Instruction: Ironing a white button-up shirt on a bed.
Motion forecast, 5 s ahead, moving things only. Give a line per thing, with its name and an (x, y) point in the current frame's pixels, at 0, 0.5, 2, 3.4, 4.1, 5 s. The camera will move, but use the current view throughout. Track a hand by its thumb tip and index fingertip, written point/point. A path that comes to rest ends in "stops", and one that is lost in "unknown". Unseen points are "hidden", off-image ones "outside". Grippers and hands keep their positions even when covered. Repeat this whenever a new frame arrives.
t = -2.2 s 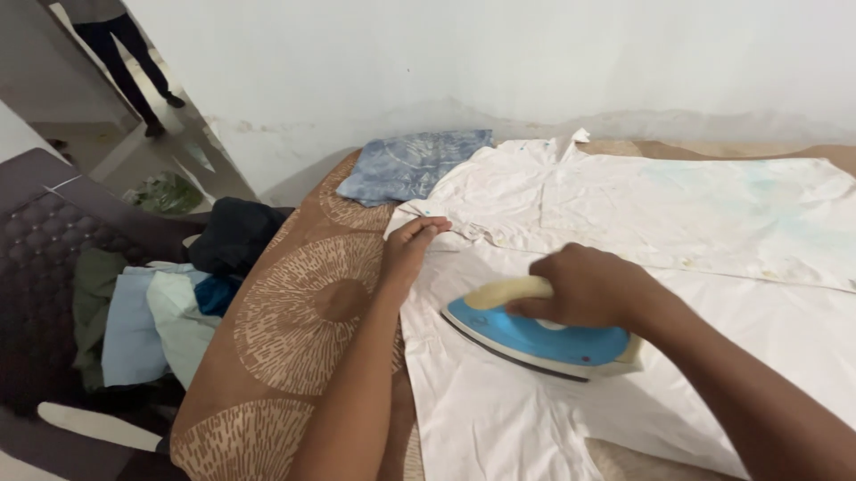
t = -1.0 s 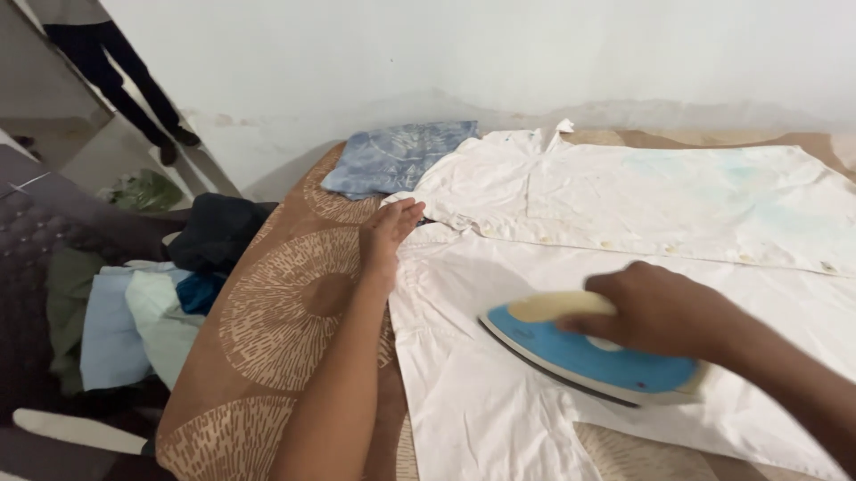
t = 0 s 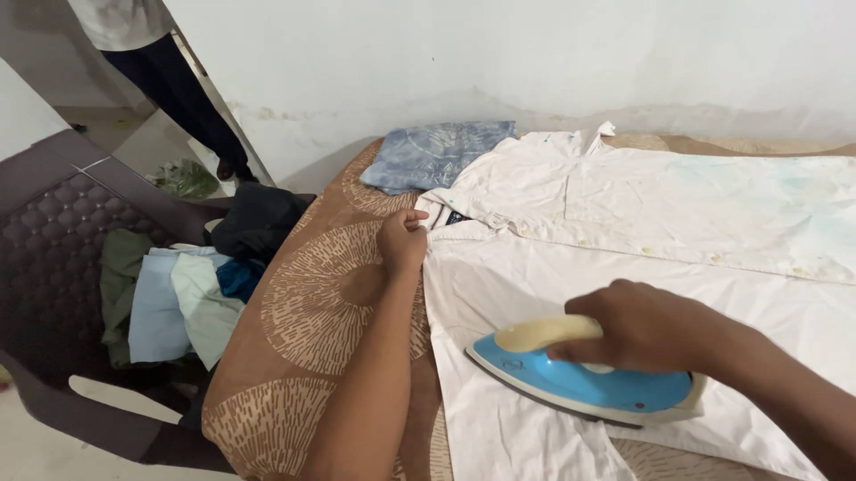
blue and cream clothes iron: (586, 377) (505, 307) (505, 278) (530, 313) (536, 280) (566, 283)
left hand: (421, 229)/(423, 216) (410, 215)/(409, 209) (439, 229)/(437, 220) (431, 220)/(441, 211) (458, 232)/(462, 220) (502, 265)/(498, 238)
right hand: (545, 357)/(580, 347) (472, 284)/(500, 271) (480, 248)/(483, 227) (512, 295)/(498, 269) (516, 244)/(522, 222) (542, 246)/(556, 226)

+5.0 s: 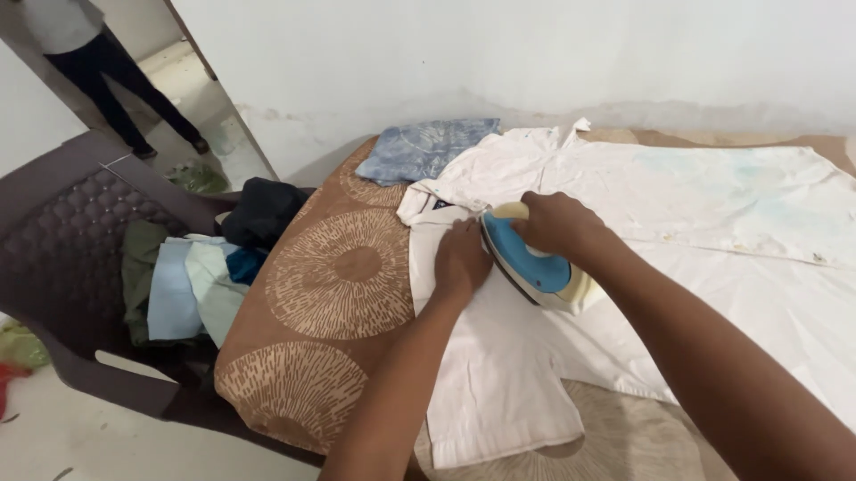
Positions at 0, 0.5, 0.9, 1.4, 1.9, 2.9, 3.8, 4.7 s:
blue and cream clothes iron: (535, 261) (613, 323) (543, 258) (719, 365) (615, 277) (664, 312) (752, 367) (758, 344)
left hand: (481, 248)/(478, 224) (495, 246)/(485, 221) (486, 239)/(479, 215) (519, 264)/(512, 234) (533, 264)/(518, 229) (569, 269)/(564, 239) (613, 288)/(589, 241) (626, 291)/(611, 247)
right hand: (513, 226)/(527, 210) (589, 284)/(594, 261) (525, 225)/(533, 208) (692, 318)/(692, 290) (595, 246)/(601, 225) (642, 273)/(655, 252) (731, 316)/(742, 295) (741, 295)/(762, 281)

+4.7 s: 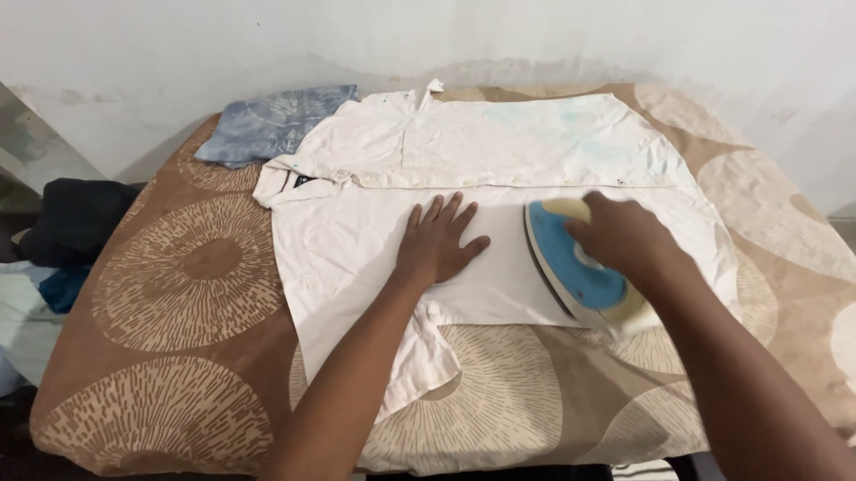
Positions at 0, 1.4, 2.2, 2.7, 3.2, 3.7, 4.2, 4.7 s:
blue and cream clothes iron: (586, 265) (615, 229) (635, 222) (652, 220) (703, 256) (720, 257) (708, 231) (717, 216)
right hand: (568, 225)/(584, 211) (604, 193)/(624, 180) (623, 187)/(645, 177) (646, 184)/(662, 175) (693, 217)/(711, 205) (712, 217)/(741, 209) (709, 193)/(738, 184) (727, 181)/(749, 179)

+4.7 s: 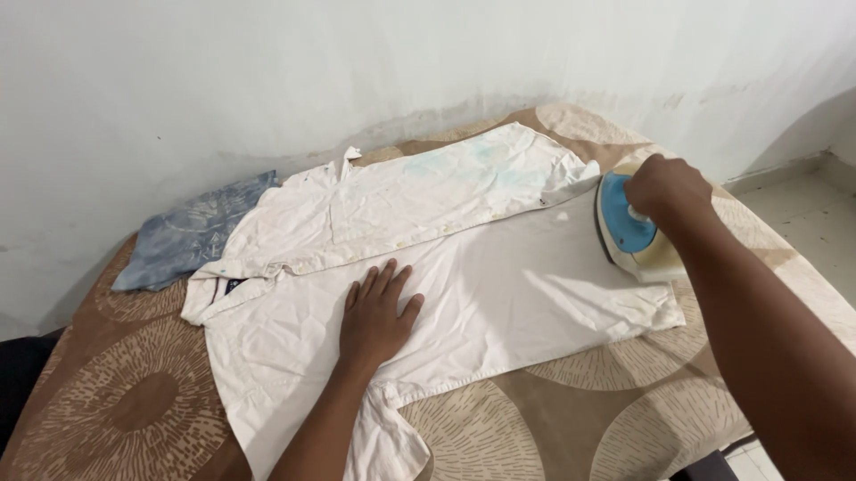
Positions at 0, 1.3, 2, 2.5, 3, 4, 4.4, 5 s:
blue and cream clothes iron: (635, 222) (662, 222) (677, 224) (709, 230) (657, 202) (562, 150) (576, 158) (612, 174)
left hand: (418, 298)/(407, 267) (582, 190)/(584, 191) (577, 234)/(579, 209) (345, 261)/(333, 235) (351, 249)/(346, 220) (351, 251)/(350, 228) (351, 253)/(350, 233) (349, 256)/(345, 235)
right hand: (632, 189)/(651, 181) (650, 185)/(680, 190) (675, 189)/(688, 189) (699, 197)/(696, 181) unknown

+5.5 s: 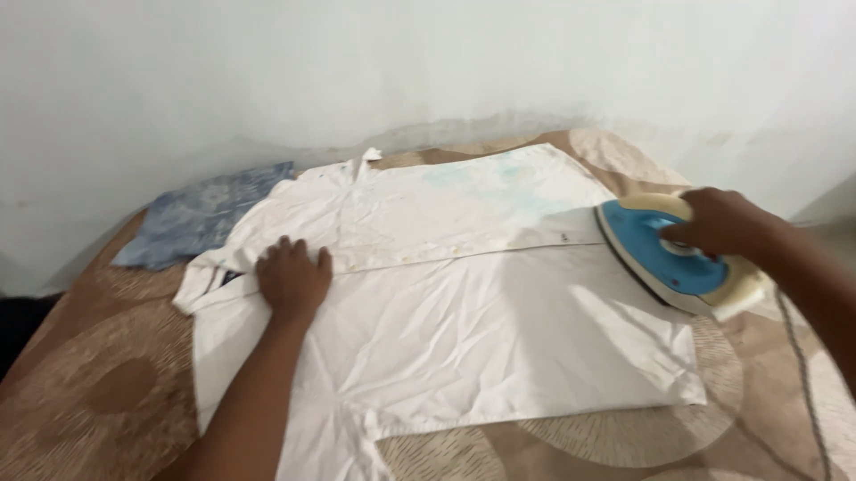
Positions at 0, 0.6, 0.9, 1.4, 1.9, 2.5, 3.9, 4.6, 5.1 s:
blue and cream clothes iron: (675, 253) (502, 198) (346, 201) (304, 208) (370, 210) (320, 201) (303, 231) (259, 230) (367, 235)
left hand: (326, 253)/(305, 245) (316, 252)/(310, 243) (322, 248)/(313, 248) (318, 247)/(312, 247) (277, 254)/(244, 228) (268, 252)/(237, 229) (253, 252)/(239, 251) (284, 268)/(215, 234) (288, 270)/(233, 242)
right hand: (660, 233)/(677, 227) (481, 177)/(506, 170) (314, 165)/(346, 172) (269, 175)/(310, 189) (344, 185)/(377, 189) (289, 178)/(327, 183) (268, 202)/(306, 204) (220, 209)/(262, 209) (331, 212)/(364, 211)

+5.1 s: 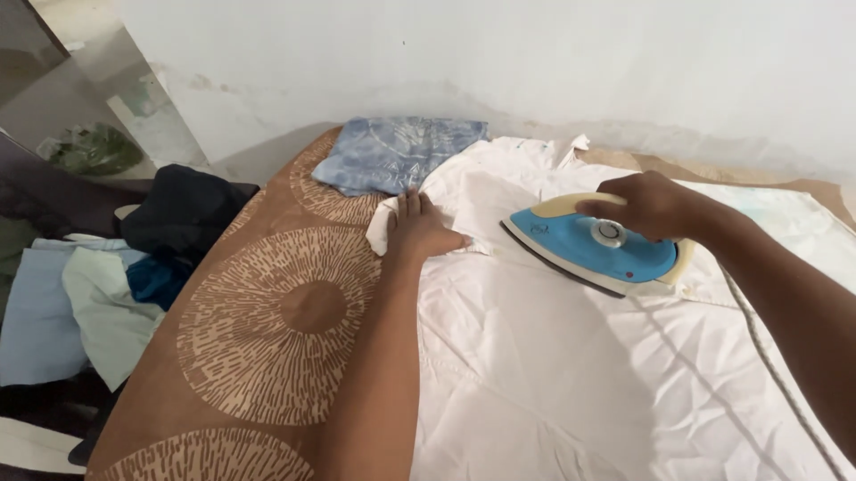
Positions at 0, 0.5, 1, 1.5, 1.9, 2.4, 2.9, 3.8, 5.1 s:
blue and cream clothes iron: (598, 244) (509, 204) (494, 190) (514, 208) (586, 163) (668, 237) (558, 197) (626, 214) (579, 204)
left hand: (470, 241)/(418, 189) (472, 249)/(415, 187) (474, 254)/(412, 184) (471, 248)/(425, 188) (470, 238)/(427, 186) (468, 238)/(423, 185) (484, 215)/(459, 174) (502, 131)/(484, 125) (483, 196)/(476, 167)
right hand: (576, 207)/(595, 213) (490, 166)/(516, 175) (470, 153)/(498, 165) (493, 174)/(519, 176) (582, 117)/(602, 132) (651, 198)/(669, 204) (538, 166)/(562, 164) (609, 185)/(622, 182) (556, 165)/(582, 175)

